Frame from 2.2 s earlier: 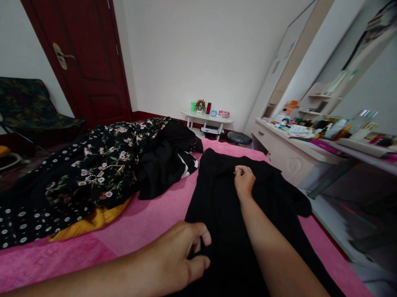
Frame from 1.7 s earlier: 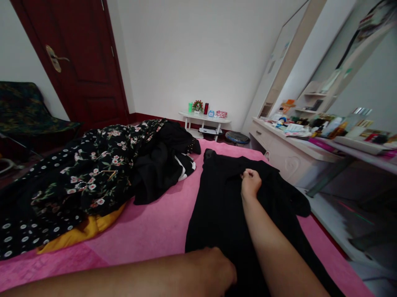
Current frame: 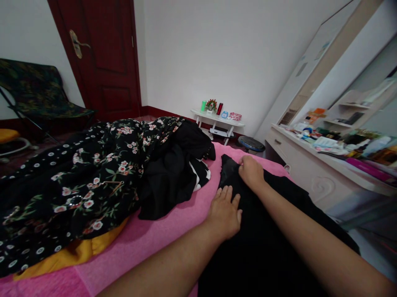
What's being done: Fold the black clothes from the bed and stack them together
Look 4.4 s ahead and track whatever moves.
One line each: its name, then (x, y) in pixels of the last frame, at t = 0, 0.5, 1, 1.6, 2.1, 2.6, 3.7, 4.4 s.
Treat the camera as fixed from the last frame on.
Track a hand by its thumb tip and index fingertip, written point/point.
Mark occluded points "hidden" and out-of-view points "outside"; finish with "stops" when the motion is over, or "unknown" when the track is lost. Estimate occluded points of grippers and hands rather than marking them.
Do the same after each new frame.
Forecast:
black garment: (257, 227) (253, 230) (260, 270) outside outside outside (274, 266) (265, 232)
left hand: (243, 211)/(240, 195) (241, 209)/(237, 193) (218, 193)/(227, 188) (235, 210)/(245, 210) (241, 270)/(251, 270) (241, 289)/(254, 273) (258, 220)/(254, 203) (259, 221)/(256, 203)
right hand: (243, 168)/(240, 164) (221, 167)/(224, 161) (230, 195)/(231, 182) outside outside unknown

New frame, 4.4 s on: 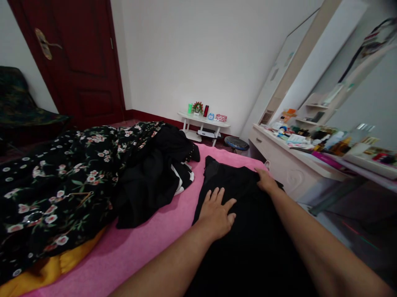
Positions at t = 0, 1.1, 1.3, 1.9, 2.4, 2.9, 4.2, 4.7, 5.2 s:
black garment: (245, 224) (250, 243) (251, 240) (252, 255) (237, 270) (248, 273) (255, 236) (254, 241) (251, 238)
right hand: (259, 180)/(253, 169) (314, 221)/(307, 214) (288, 208)/(290, 199) (289, 180)/(297, 183) outside/(237, 271) outside (224, 227)/(218, 224) (221, 227)/(218, 214) unknown

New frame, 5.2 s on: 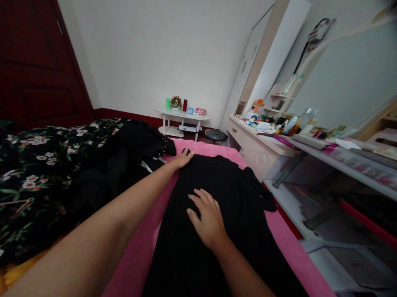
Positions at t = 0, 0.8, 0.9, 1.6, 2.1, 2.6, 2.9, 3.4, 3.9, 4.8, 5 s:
black garment: (225, 216) (224, 221) (225, 221) (208, 251) (213, 282) outside outside (212, 266) (212, 250) (225, 255) (231, 243)
left hand: (194, 152)/(189, 149) (197, 189)/(197, 180) (197, 189)/(197, 180) (193, 207)/(195, 191) (182, 227)/(189, 211) outside outside (203, 230)/(209, 220) (199, 220)/(204, 210) (194, 212)/(197, 211) (192, 214)/(197, 213)

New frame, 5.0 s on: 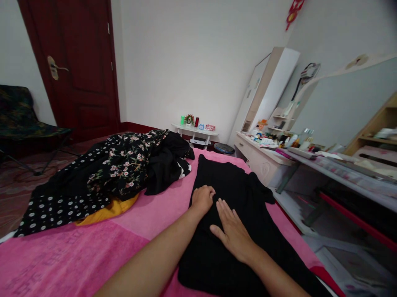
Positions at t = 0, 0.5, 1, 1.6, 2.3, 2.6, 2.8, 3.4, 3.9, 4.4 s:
black garment: (239, 210) (232, 214) (228, 204) (228, 212) (223, 209) (221, 208) (221, 202) (214, 204) (219, 199) (220, 202)
left hand: (212, 194)/(215, 195) (221, 198)/(220, 193) (221, 197)/(220, 192) (218, 198)/(219, 194) (208, 182)/(211, 167) (205, 175)/(210, 168) (212, 151)/(216, 148) (223, 182)/(223, 174) (233, 196)/(230, 186) (223, 188)/(227, 185)
right hand: (212, 229)/(216, 206) (262, 197)/(261, 197) unknown

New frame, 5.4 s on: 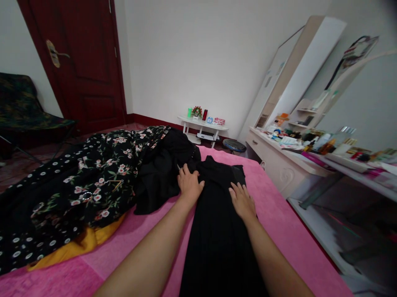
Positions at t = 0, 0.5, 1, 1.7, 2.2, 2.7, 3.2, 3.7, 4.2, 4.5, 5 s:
black garment: (220, 221) (221, 221) (225, 226) (224, 239) (223, 240) (232, 250) (240, 253) (237, 250) (244, 257) (238, 253) (232, 245)
left hand: (203, 182)/(198, 175) (192, 164)/(192, 157) (233, 181)/(228, 183) (225, 201)/(223, 192) (225, 202)/(223, 193) (220, 279)/(245, 266) (242, 291)/(236, 288) (241, 272)/(232, 222) (230, 244)/(233, 216) (223, 248)/(229, 222) (233, 244)/(238, 221)
right hand: (231, 189)/(232, 183) (231, 189)/(232, 184) (242, 186)/(238, 196) (247, 224)/(246, 213) outside/(257, 290) outside (265, 270)/(257, 262) (254, 239)/(251, 223) (267, 237)/(261, 217) (254, 247)/(248, 227) (235, 242)/(234, 217)

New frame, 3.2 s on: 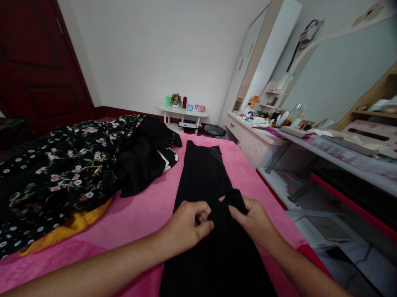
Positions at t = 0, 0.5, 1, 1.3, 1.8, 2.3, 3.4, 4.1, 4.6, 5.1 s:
black garment: (210, 202) (210, 203) (214, 205) (211, 205) (209, 203) (209, 203) (205, 204) (207, 172) (208, 173) (228, 132)
left hand: (211, 224)/(207, 224) (213, 216)/(206, 186) (203, 199)/(206, 180) (200, 204)/(204, 186) (209, 202)/(213, 186) (206, 205)/(211, 190) (180, 235)/(182, 242) (194, 148)/(188, 143) (197, 155)/(189, 146) (202, 137)/(208, 123)
right hand: (225, 207)/(222, 205) (221, 193)/(221, 184) (229, 188)/(226, 177) (222, 199)/(219, 187) (211, 201)/(210, 184) (216, 209)/(210, 192) (247, 241)/(243, 253) (221, 157)/(225, 150) (218, 157)/(223, 154) (238, 139)/(240, 134)

